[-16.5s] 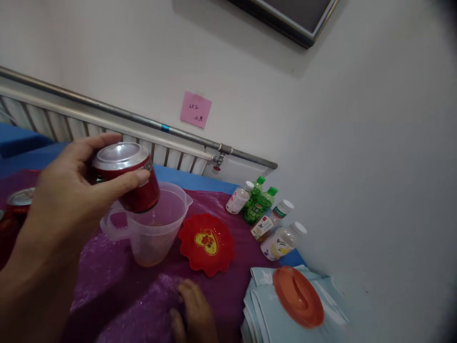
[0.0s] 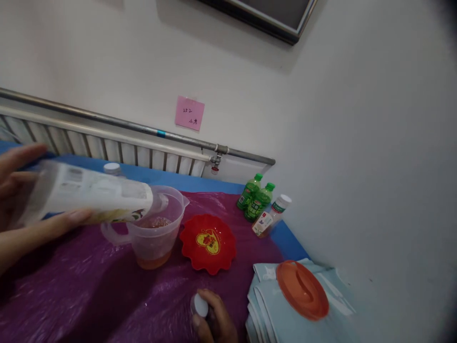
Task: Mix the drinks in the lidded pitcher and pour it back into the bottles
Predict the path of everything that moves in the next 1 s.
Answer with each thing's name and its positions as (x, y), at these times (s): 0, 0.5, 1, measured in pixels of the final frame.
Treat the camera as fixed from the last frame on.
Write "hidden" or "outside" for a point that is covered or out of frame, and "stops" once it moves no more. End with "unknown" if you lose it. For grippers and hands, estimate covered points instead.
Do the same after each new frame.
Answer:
white bottle cap: hidden (181, 241) (132, 261)

